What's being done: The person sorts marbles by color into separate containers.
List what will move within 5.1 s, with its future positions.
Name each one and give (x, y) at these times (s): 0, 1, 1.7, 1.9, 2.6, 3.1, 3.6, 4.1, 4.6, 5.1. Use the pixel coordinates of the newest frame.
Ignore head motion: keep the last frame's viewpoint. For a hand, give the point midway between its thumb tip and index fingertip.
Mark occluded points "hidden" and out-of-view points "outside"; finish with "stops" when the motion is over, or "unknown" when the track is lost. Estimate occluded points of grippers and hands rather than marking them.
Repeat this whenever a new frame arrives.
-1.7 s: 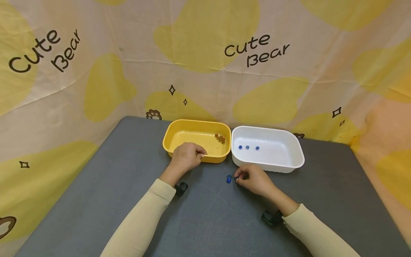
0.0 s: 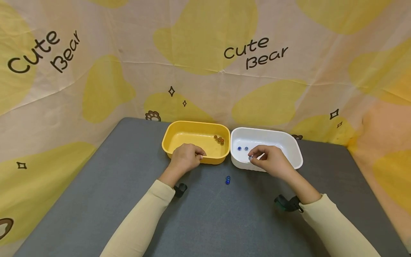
light blue glass marble: (250, 157) (259, 148) (259, 147) (260, 148) stops
right hand: (248, 160) (257, 149) (258, 147) (259, 148) (259, 152) (259, 147) (257, 144) (253, 151) (245, 158) (232, 172)

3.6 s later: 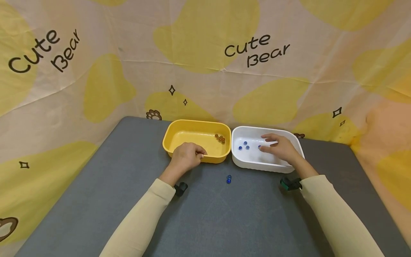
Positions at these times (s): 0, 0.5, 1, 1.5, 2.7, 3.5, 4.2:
right hand: (258, 143) (254, 149) (246, 156) (234, 171) (225, 184) stops

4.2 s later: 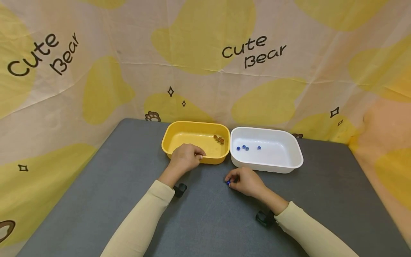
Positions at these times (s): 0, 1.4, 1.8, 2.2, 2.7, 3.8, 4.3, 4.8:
dark blue glass marble: (228, 183) (239, 163) (245, 156) (250, 151) (255, 147) (261, 148) stops
right hand: (226, 184) (237, 165) (242, 158) (248, 154) (254, 149) (261, 150) stops

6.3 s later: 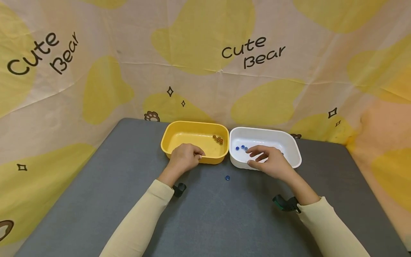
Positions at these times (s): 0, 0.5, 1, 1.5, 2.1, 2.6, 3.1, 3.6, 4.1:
teal blue glass marble: (227, 178) (227, 178) (227, 178) (227, 177) (228, 178) (235, 169) (246, 152) (251, 149) (252, 151)
right hand: (245, 159) (230, 175) (224, 180) (224, 180) (226, 181) (232, 172) (243, 155) (249, 150) (250, 153)

